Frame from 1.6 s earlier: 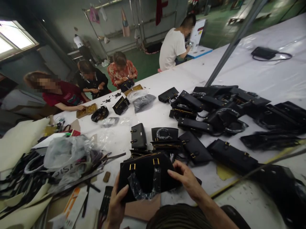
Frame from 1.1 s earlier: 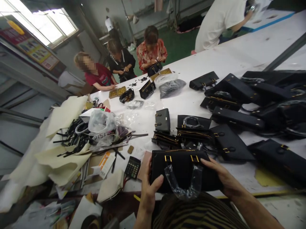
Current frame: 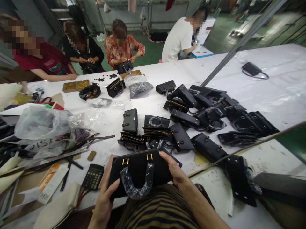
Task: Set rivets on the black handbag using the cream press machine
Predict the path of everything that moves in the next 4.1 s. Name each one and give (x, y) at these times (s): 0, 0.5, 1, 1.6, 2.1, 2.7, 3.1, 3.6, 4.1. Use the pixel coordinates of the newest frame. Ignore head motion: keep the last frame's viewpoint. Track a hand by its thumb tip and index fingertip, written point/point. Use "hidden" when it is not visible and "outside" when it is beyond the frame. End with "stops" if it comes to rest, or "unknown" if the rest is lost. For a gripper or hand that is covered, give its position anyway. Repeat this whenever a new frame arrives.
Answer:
left hand: (117, 177)/(113, 165) (118, 177)/(112, 164) (126, 185)/(117, 162) (126, 185)/(119, 163) (118, 172)/(118, 163) (118, 169)/(119, 164) (118, 169)/(119, 164) (122, 170)/(121, 163) (122, 172)/(119, 165)
right hand: (160, 152)/(156, 152) (160, 152)/(155, 154) (160, 166)/(158, 149) (160, 161)/(159, 150) stops

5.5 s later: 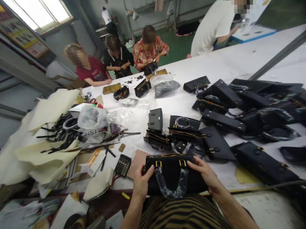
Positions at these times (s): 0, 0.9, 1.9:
left hand: (153, 165)/(152, 165) (152, 165)/(148, 155) (151, 163)/(149, 159)

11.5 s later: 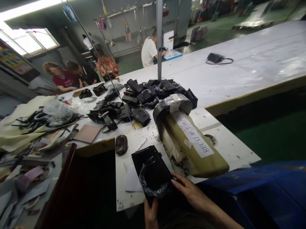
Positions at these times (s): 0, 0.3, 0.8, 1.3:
black handbag with silver buckles: (153, 173) (153, 182) (145, 188) (149, 188)
left hand: (154, 195)/(151, 185) (158, 207)/(151, 197) (140, 206)/(148, 199) (142, 196)/(156, 192)
right hand: (172, 180)/(168, 173) (175, 181)/(167, 180) (165, 210)/(157, 182) (161, 201)/(158, 181)

